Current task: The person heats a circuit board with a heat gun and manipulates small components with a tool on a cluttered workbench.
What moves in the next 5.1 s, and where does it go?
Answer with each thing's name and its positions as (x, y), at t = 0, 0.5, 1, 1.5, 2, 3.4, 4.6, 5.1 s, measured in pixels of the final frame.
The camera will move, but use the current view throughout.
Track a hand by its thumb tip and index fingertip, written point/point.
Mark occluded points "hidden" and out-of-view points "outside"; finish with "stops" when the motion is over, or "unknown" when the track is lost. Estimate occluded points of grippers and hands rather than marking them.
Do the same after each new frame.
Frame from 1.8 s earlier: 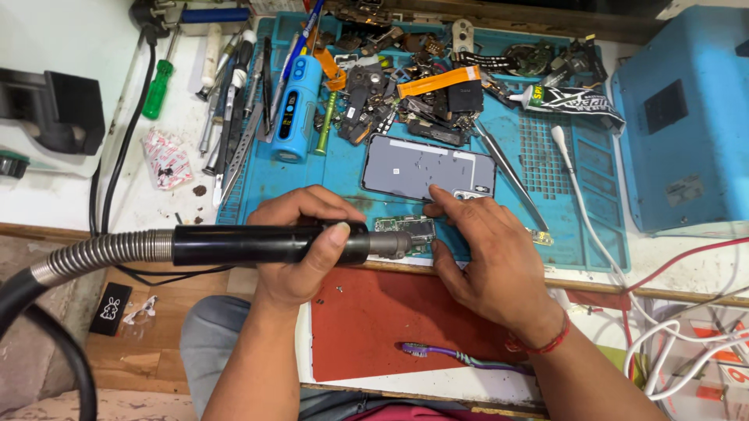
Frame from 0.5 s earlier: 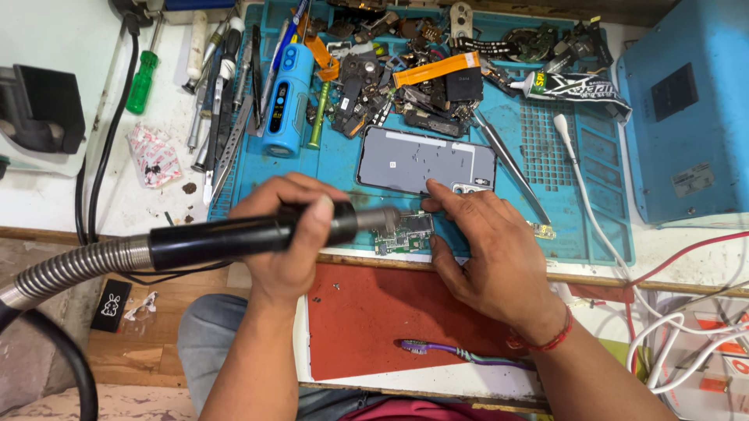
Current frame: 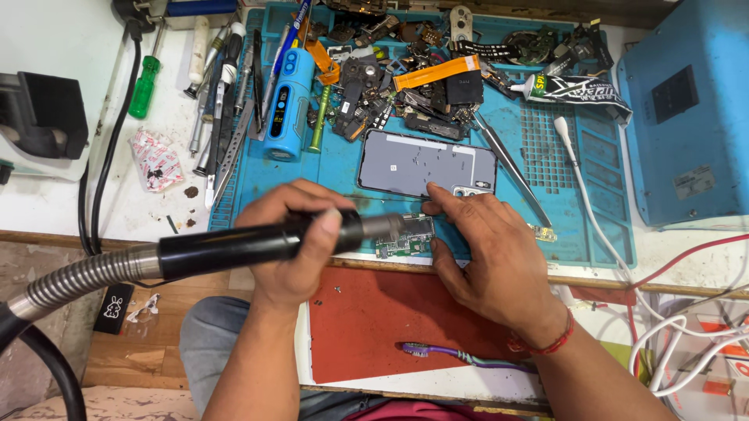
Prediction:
black heat gun with metal nozzle: (264, 243) (268, 249) (275, 254) (271, 251) (276, 252) (268, 250) (264, 240) (262, 247)
left hand: (333, 211)/(327, 210) (334, 219)/(330, 215) (347, 226)/(339, 219) (342, 223)/(334, 216) (346, 227)/(337, 218) (341, 224)/(334, 214) (341, 215)/(333, 212) (336, 220)/(329, 215)

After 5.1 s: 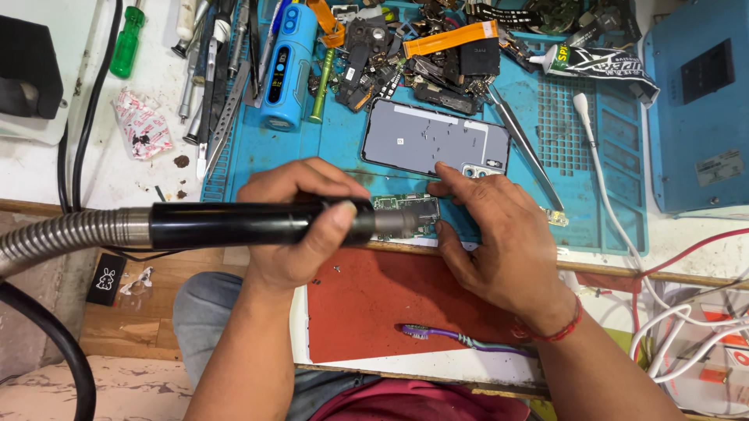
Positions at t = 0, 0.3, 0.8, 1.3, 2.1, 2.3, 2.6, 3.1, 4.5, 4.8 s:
black heat gun with metal nozzle: (262, 223) (274, 229) (262, 220) (259, 219) (246, 205) (247, 210) (261, 217) (272, 219) (260, 226) (266, 229)
left hand: (342, 197)/(335, 191) (356, 207)/(345, 198) (347, 198)/(336, 192) (347, 195)/(335, 191) (334, 180)/(327, 187) (336, 184)/(329, 190) (341, 188)/(334, 186) (352, 195)/(340, 191) (342, 197)/(334, 190) (342, 201)/(335, 194)

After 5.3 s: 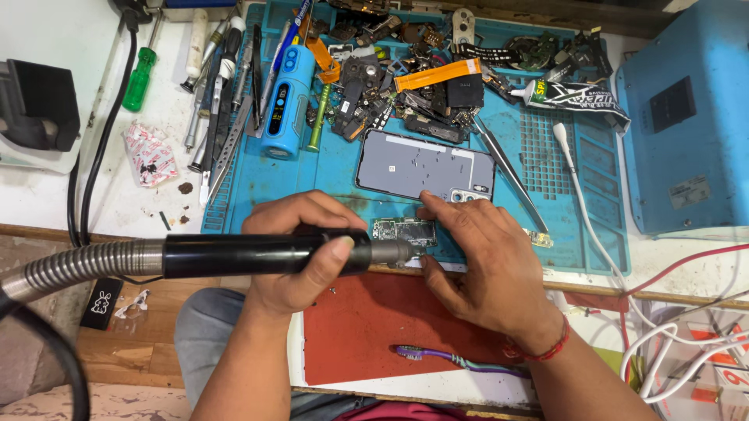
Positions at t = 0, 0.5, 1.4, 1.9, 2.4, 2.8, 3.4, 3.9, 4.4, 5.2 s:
black heat gun with metal nozzle: (269, 254) (275, 252) (266, 251) (270, 255) (262, 248) (255, 241) (265, 248) (265, 247) (253, 241) (268, 246)

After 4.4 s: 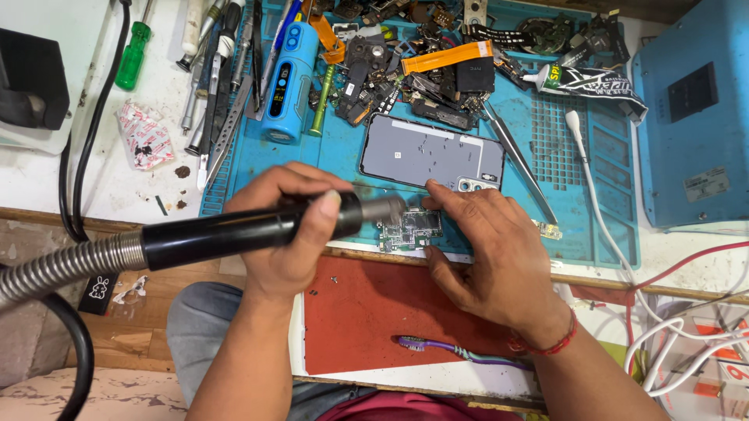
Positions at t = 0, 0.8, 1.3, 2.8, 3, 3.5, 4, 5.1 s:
black heat gun with metal nozzle: (254, 230) (269, 237) (263, 237) (268, 244) (265, 244) (261, 238) (254, 232) (272, 244)
left hand: (338, 209)/(331, 202) (345, 211)/(337, 205) (347, 220)/(341, 211) (348, 223)/(341, 213) (343, 219)/(335, 211) (346, 221)/(338, 213) (341, 210)/(334, 205) (349, 219)/(341, 210)

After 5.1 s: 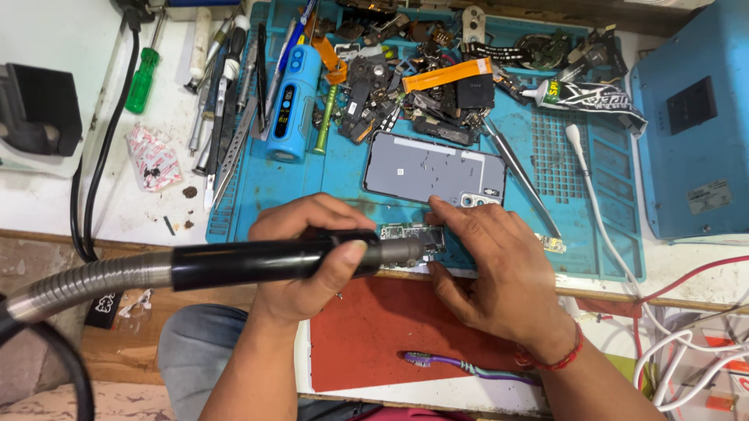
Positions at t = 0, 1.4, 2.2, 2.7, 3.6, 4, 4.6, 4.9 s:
black heat gun with metal nozzle: (277, 260) (257, 253) (256, 257) (262, 258) (275, 264) (264, 264) (256, 248) (262, 252)
left hand: (353, 233)/(344, 225) (334, 232)/(330, 223) (325, 229)/(322, 221) (341, 239)/(336, 229) (342, 242)/(336, 231) (337, 238)/(331, 230) (342, 220)/(330, 220) (344, 224)/(332, 220)
right hand: (437, 268)/(435, 197) (441, 256)/(442, 191) (441, 256)/(439, 194) (441, 256)/(438, 195) (440, 259)/(435, 200) (442, 260)/(435, 201) (442, 249)/(438, 192) (441, 250)/(438, 192)

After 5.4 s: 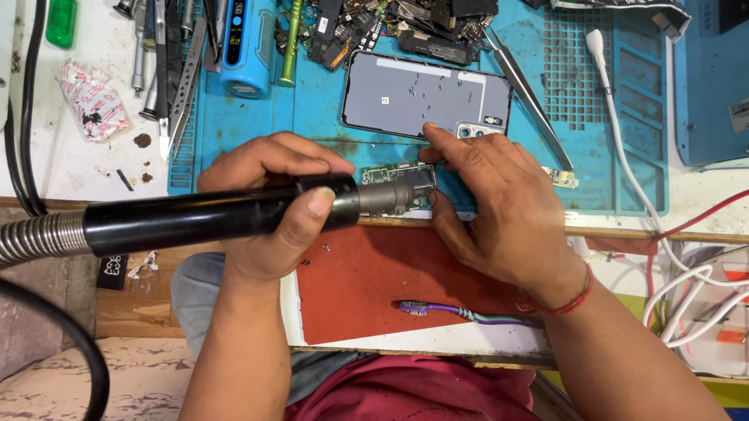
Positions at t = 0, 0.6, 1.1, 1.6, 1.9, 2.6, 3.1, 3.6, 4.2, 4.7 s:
black heat gun with metal nozzle: (225, 214) (224, 213) (219, 213) (218, 210) (228, 213) (230, 213) (221, 210) (219, 213) (199, 221) (138, 232)
small green circuit board: (399, 188) (407, 187) (407, 186) (407, 186) (406, 185) (407, 188) (407, 187) (407, 190) (392, 188) (358, 194)
left hand: (316, 178)/(306, 172) (316, 178)/(310, 167) (319, 182)/(310, 168) (320, 179)/(308, 171) (322, 177)/(312, 165) (325, 173)/(314, 163) (319, 178)/(313, 170) (326, 178)/(315, 169) (306, 176)/(294, 174) (251, 183)/(242, 175)
right hand: (437, 194)/(432, 122) (444, 195)/(443, 115) (443, 195)/(442, 116) (444, 194)/(441, 117) (443, 194)/(440, 117) (445, 195)/(440, 120) (444, 195)/(441, 121) (443, 197)/(440, 123) (433, 197)/(426, 122) (400, 199)/(389, 126)

